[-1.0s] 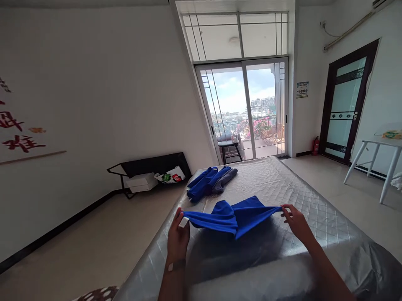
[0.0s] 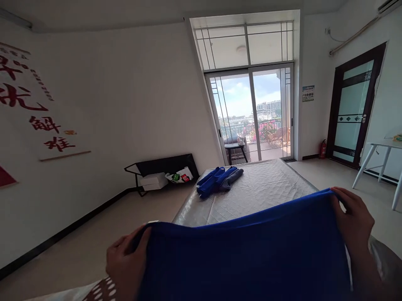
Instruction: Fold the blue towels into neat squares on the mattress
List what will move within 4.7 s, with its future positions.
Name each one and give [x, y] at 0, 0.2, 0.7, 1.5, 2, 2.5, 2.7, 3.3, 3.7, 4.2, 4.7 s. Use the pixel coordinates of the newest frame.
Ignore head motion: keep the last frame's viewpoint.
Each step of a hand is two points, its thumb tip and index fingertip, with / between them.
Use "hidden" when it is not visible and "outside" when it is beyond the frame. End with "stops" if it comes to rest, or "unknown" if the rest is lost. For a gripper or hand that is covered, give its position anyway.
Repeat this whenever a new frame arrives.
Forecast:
blue towel with white tag: [245, 255] [242, 240] [242, 190] [244, 217] stops
left hand: [151, 225]/[147, 224] [164, 206]/[162, 204] [173, 202]/[174, 202] [177, 257]/[184, 255] [199, 218]/[205, 215] [213, 208]/[212, 202] [212, 208]/[212, 202] [207, 209]/[205, 203] stops
right hand: [332, 194]/[329, 188] [316, 183]/[314, 180] [314, 180]/[312, 179] [309, 214]/[313, 224] [272, 205]/[271, 206] [228, 207]/[228, 202] [239, 204]/[239, 199] [288, 192]/[292, 187] [241, 199]/[242, 194] [263, 197]/[263, 192] [286, 191]/[289, 186]

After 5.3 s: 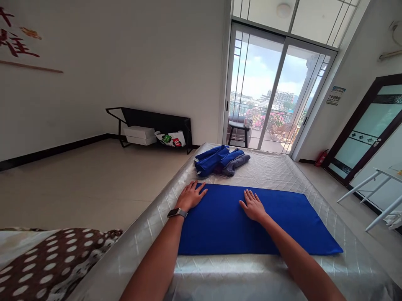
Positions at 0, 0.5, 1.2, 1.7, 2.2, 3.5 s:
right hand: [239, 199]/[244, 190] [297, 197]/[299, 192] [248, 213]/[254, 202] [311, 219]/[315, 213] [246, 212]/[250, 200] [271, 198]/[272, 190]

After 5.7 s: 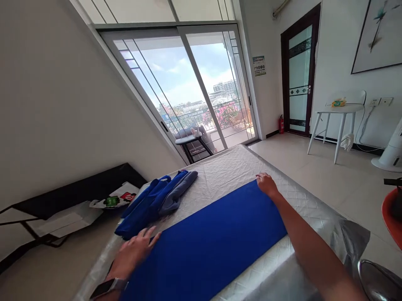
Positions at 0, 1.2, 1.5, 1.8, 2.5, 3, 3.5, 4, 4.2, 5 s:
blue towel with white tag: [210, 242] [220, 235] [214, 237] [187, 256] [171, 271] [177, 271] [168, 276] outside outside hidden
right hand: [258, 177]/[254, 175] [289, 223]/[294, 223] [293, 223]/[291, 223] [259, 224]/[257, 225] outside outside outside [102, 257]/[104, 251] [84, 262]/[100, 255] unknown

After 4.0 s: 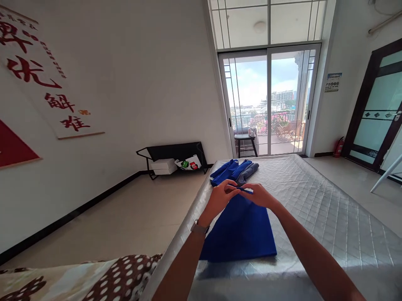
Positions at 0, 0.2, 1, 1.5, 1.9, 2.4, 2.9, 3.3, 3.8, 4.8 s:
blue towel with white tag: [241, 226] [247, 227] [389, 282] outside outside outside outside outside hidden hidden
left hand: [240, 188]/[237, 185] [241, 210]/[237, 204] [300, 237]/[290, 218] [312, 272]/[300, 262] [295, 291]/[283, 294] [275, 297]/[268, 292] [251, 256]/[248, 238] [250, 245]/[248, 227] [241, 274]/[244, 255] [275, 289]/[285, 278]
right hand: [240, 190]/[237, 188] [250, 186]/[248, 188] [331, 188]/[313, 187] outside/[373, 200] outside outside outside/[397, 224] outside outside outside

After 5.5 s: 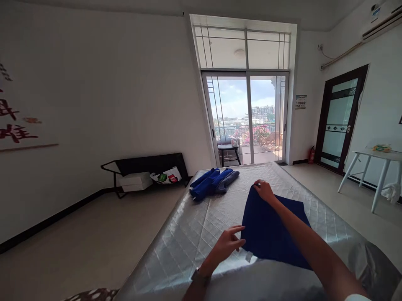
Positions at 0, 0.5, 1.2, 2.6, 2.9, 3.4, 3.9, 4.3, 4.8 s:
blue towel with white tag: [273, 227] [251, 223] [239, 227] stops
left hand: [248, 241]/[248, 229] [219, 247]/[221, 235] [206, 257]/[208, 245] [220, 209]/[217, 203] [246, 210]/[247, 204] [221, 214]/[218, 207] [250, 206]/[249, 201] [223, 209]/[221, 203] [223, 208]/[219, 202]
right hand: [255, 185]/[252, 184] [224, 199]/[222, 199] [251, 204]/[252, 198] stops

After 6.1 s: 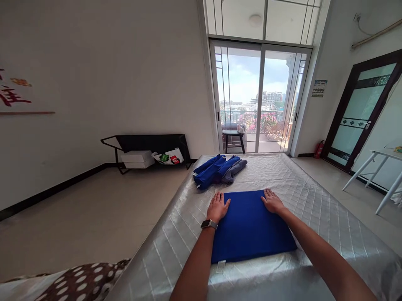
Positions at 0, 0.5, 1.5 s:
left hand: [229, 199]/[221, 193] [228, 198]/[222, 193] [226, 212]/[219, 204]
right hand: [261, 196]/[264, 189] [264, 204]/[267, 195] [264, 203]/[267, 195]

